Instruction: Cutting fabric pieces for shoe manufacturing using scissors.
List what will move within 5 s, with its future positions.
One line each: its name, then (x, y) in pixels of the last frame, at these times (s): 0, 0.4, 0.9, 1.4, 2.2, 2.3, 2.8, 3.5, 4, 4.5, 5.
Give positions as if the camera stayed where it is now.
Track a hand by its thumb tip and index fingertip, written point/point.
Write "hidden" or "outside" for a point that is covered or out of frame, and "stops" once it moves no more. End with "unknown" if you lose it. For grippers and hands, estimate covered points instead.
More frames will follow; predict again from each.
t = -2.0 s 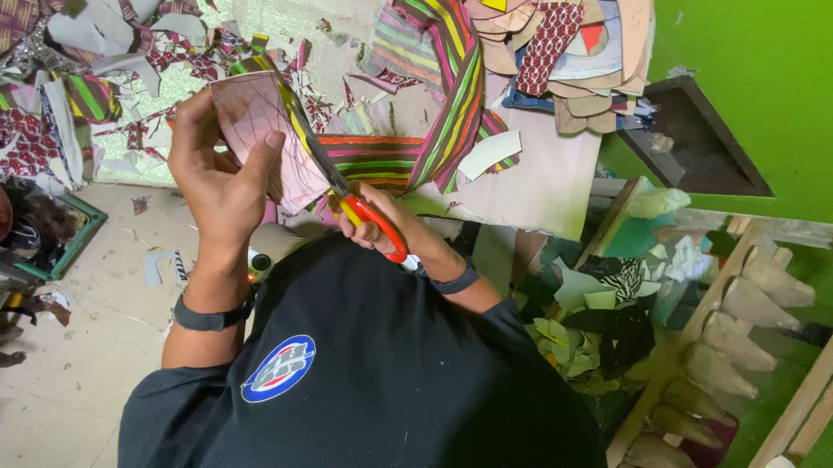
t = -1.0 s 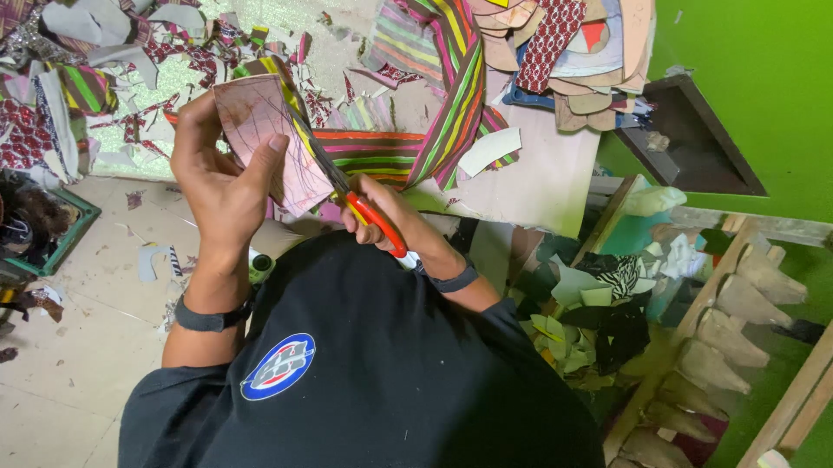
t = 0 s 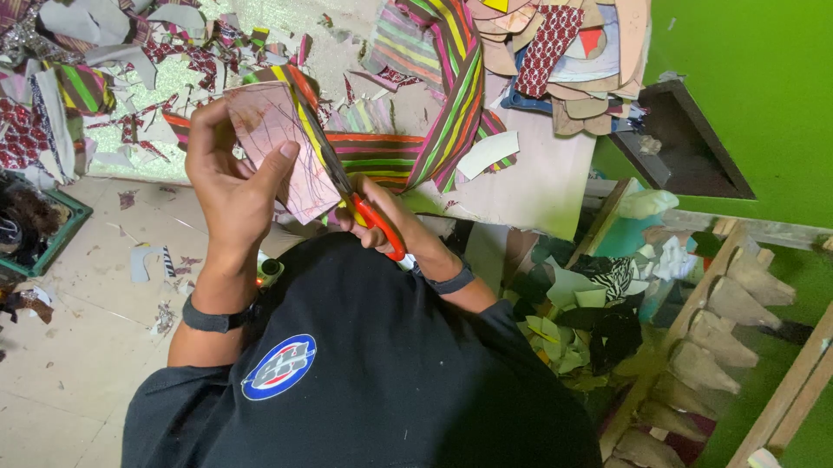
scissors with orange and yellow handles: (350, 198) (349, 196) (351, 196) (350, 195) (353, 193) (352, 192) (354, 191) (357, 186) (361, 179) (354, 173) (384, 179)
pink pattern template: (281, 146) (283, 147) (286, 148) (285, 147) (293, 149) (295, 151) (298, 155) (299, 154) (306, 156) (289, 150) (269, 128)
small striped fabric piece: (305, 110) (305, 111) (307, 112) (306, 112) (306, 99) (307, 99) (308, 102) (314, 103) (331, 120) (314, 109) (305, 112)
left hand: (293, 146)/(245, 107) (295, 147)/(247, 106) (298, 146)/(254, 108) (297, 145)/(253, 107) (303, 148)/(263, 109) (305, 151)/(268, 114) (308, 152)/(271, 119) (306, 150)/(273, 123) (316, 151)/(286, 126) (296, 143)/(269, 121) (276, 126)/(250, 101)
right hand: (359, 239)/(338, 192) (373, 245)/(341, 200) (373, 247)/(337, 195) (373, 249)/(338, 194) (375, 250)/(336, 199) (375, 249)/(335, 196) (375, 242)/(338, 188) (371, 230)/(345, 192) (396, 223)/(333, 175) (361, 218)/(349, 183) (396, 173)/(389, 197)

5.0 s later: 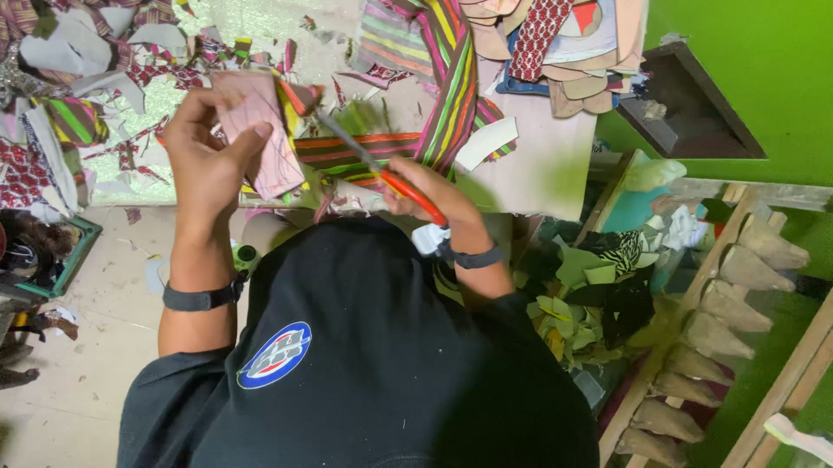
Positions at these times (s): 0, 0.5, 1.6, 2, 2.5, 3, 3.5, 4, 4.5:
scissors with orange and yellow handles: (380, 170) (384, 127) (348, 142) (351, 140) (342, 156) (335, 159) (353, 207) (308, 231) (300, 229)
pink pattern template: (258, 130) (286, 152) hidden hidden hidden hidden hidden hidden hidden
small striped fabric piece: (292, 109) (329, 144) (294, 147) (272, 156) (253, 157) (246, 163) (218, 149) (215, 157) (219, 187)
left hand: (265, 127)/(236, 104) (294, 153)/(287, 120) (258, 128)/(264, 116) (278, 182)/(290, 170) (241, 138)/(260, 137) (237, 159)/(206, 140) (172, 131)/(209, 127) (195, 151)/(210, 118) (225, 194)/(231, 140)
right hand: (392, 162)/(387, 188) (356, 161)/(352, 123) (313, 176)/(329, 146) (312, 176)/(329, 148) (311, 182)/(326, 159) (306, 186)/(323, 165) (335, 234)/(343, 215) (298, 269)/(303, 240) (289, 267)/(289, 233)

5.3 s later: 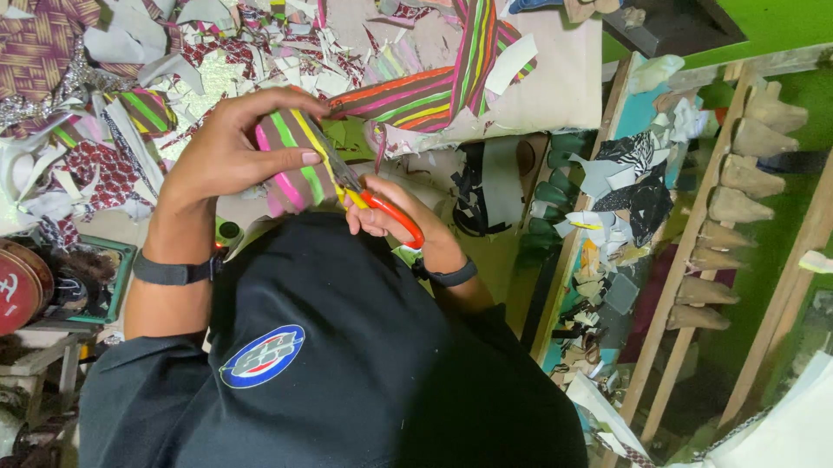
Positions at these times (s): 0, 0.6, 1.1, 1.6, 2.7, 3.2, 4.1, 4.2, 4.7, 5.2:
small striped fabric piece: (297, 160) (296, 171) (302, 171) (294, 151) (290, 147) (283, 151) (285, 144) (285, 143) (283, 152) (288, 158)
left hand: (314, 160)/(318, 114) (316, 183)/(325, 148) (314, 172)/(309, 155) (310, 152)/(304, 133) (308, 155)/(294, 139) (300, 158)/(287, 140) (302, 150)/(280, 139) (302, 150)/(275, 146) (300, 160)/(256, 174) (306, 168)/(259, 184)
right hand: (359, 214)/(349, 202) (376, 229)/(355, 218) (378, 231)/(357, 218) (366, 204)/(347, 210) (393, 234)/(350, 228) (380, 230)/(353, 229) (364, 196)/(347, 218) (378, 228)/(346, 217) (385, 230)/(344, 223) (392, 240)/(349, 223)

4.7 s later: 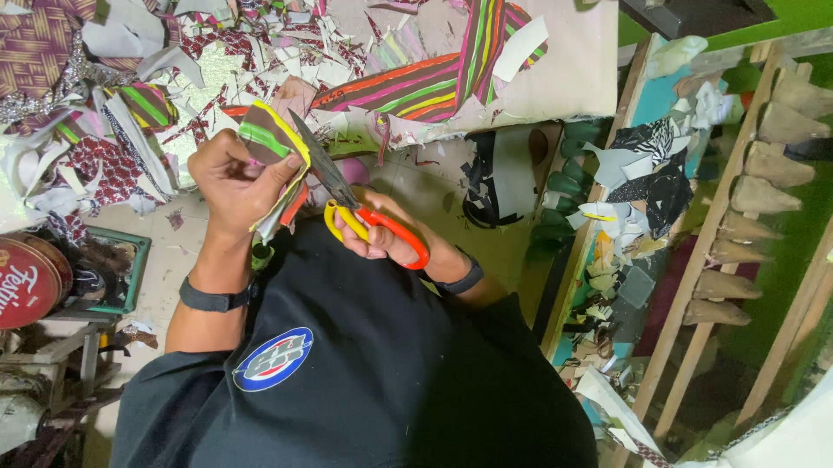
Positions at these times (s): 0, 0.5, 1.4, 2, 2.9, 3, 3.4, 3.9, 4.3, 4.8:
scissors with orange and yellow handles: (349, 202) (354, 205) (357, 205) (360, 206) (370, 209) (371, 210) (378, 208) (383, 211) (379, 195) (364, 199)
small striped fabric piece: (276, 148) (280, 155) (278, 157) (276, 161) (282, 164) (282, 164) (283, 163) (282, 167) (289, 150) (284, 141)
left hand: (294, 156)/(249, 171) (300, 165)/(251, 183) (296, 161)/(255, 170) (289, 172)/(257, 180) (280, 178)/(258, 186) (278, 181)/(253, 188) (277, 178)/(257, 183) (276, 183)/(259, 188) (275, 148)/(249, 127) (278, 123)/(250, 120)
right hand: (378, 233)/(340, 221) (385, 246)/(344, 222) (400, 241)/(346, 230) (417, 244)/(361, 236) (438, 240)/(371, 236) (437, 242)/(369, 235) (437, 246)/(380, 227) (390, 216)/(384, 228) (389, 186)/(379, 210) (377, 196)/(369, 215)

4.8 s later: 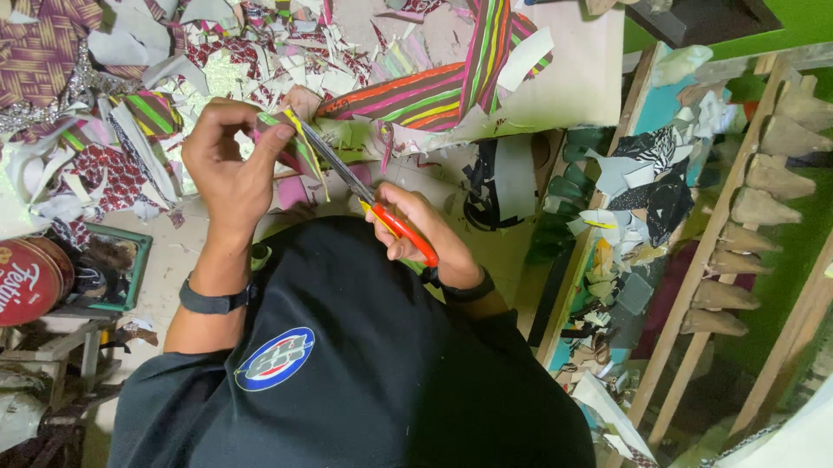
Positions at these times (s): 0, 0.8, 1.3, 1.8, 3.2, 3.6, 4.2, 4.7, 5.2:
scissors with orange and yellow handles: (370, 202) (368, 199) (366, 200) (375, 191) (526, 60) (447, 78) (445, 61) (424, 53) (397, 70)
small striped fabric piece: (292, 143) (294, 137) (309, 150) (314, 176) (353, 120) (332, 46) (345, 100) (386, 123) (383, 144)
left hand: (286, 125)/(259, 121) (279, 119)/(256, 122) (310, 143)/(288, 139) (325, 154)/(312, 153) (355, 101)/(340, 105) (321, 54)/(304, 69) (308, 58)/(297, 68) (383, 105)/(360, 108) (377, 127)/(358, 98)
right hand: (383, 199)/(374, 217) (379, 194)/(371, 216) (371, 207)/(362, 213) (434, 228)/(376, 227) (499, 102)/(488, 97) (443, 106)/(456, 88) (445, 92)/(449, 72) (426, 94)/(431, 65) (392, 110)/(397, 74)

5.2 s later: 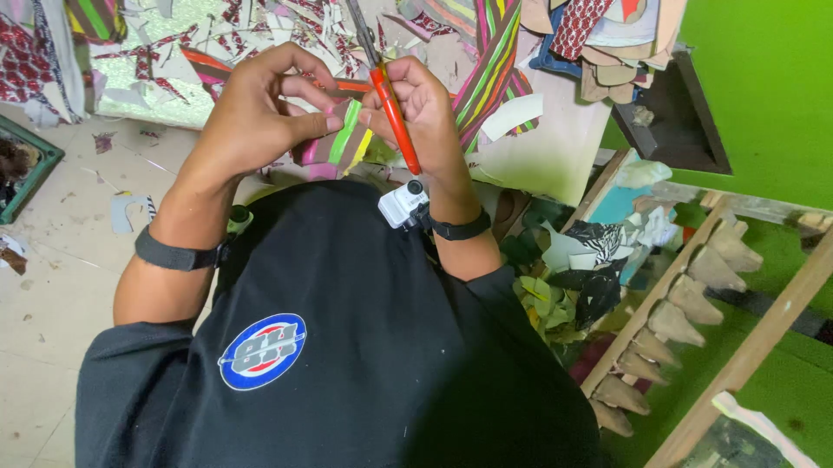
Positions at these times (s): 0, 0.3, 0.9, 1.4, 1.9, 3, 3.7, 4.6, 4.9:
scissors with orange and yellow handles: (379, 75) (327, 90) (342, 104) (372, 120) (384, 115) (344, 68) (357, 40) (382, 60) (419, 82)
pink pattern template: (289, 75) (289, 75) (289, 75) (289, 75) (289, 75) (289, 75) (326, 61) (358, 59) (393, 66)
small striped fabric piece: (338, 142) (299, 150) (259, 161) (274, 144) (292, 122) (319, 118) (319, 81) (317, 77) (342, 60)
left hand: (337, 121)/(326, 84) (299, 130)/(287, 94) (255, 156)/(245, 159) (241, 104)/(260, 118) (247, 101)/(257, 96) (296, 135)/(287, 132) (299, 104)/(286, 102) (274, 84)/(263, 78) (320, 89)/(332, 95)
right hand: (360, 113)/(378, 80) (315, 130)/(333, 98) (309, 135)/(328, 104) (342, 138)/(366, 122) (356, 130)/(381, 122) (346, 98)/(362, 73) (350, 56)/(370, 45) (367, 69)/(385, 59) (396, 85)/(423, 82)

